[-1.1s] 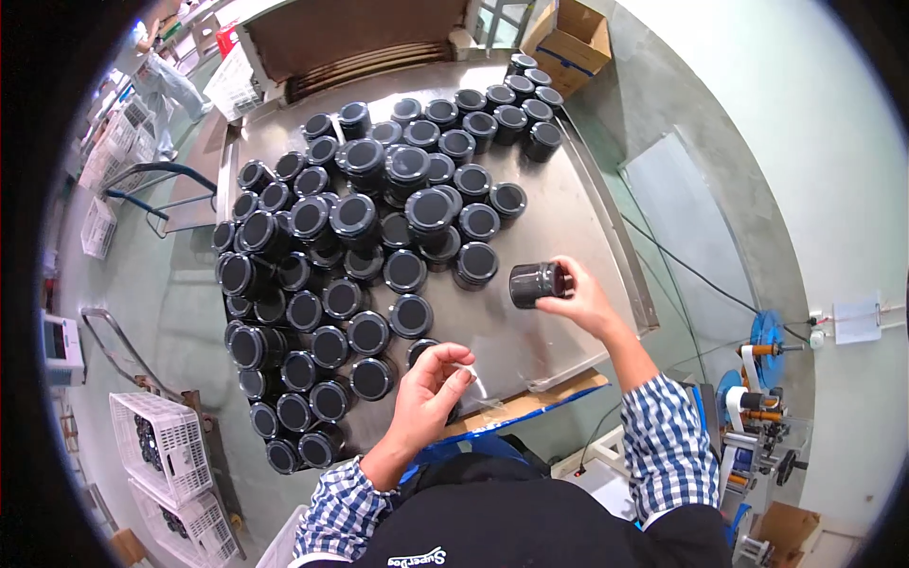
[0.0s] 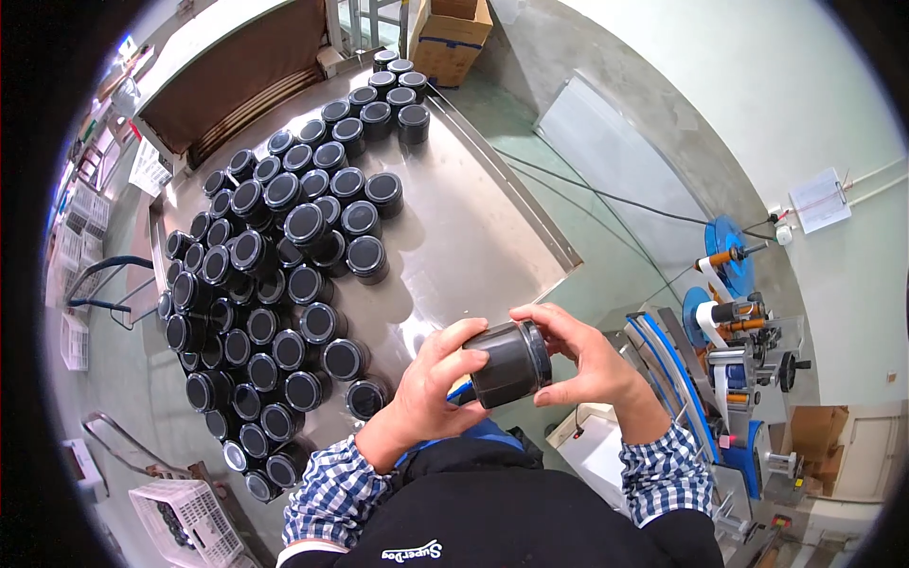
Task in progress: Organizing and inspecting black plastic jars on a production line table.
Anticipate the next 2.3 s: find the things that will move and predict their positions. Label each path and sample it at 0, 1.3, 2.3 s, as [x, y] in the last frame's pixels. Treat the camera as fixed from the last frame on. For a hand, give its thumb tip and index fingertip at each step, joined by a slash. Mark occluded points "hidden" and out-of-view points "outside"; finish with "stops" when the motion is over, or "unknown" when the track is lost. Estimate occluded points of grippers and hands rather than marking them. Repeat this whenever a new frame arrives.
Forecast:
black plastic jar: [507, 364] [650, 297] hidden
left hand: [496, 399]/[484, 352] [515, 373]/[503, 314] [416, 372]/[407, 346]
right hand: [535, 406]/[518, 313] [646, 315]/[668, 290] [532, 281]/[539, 250]

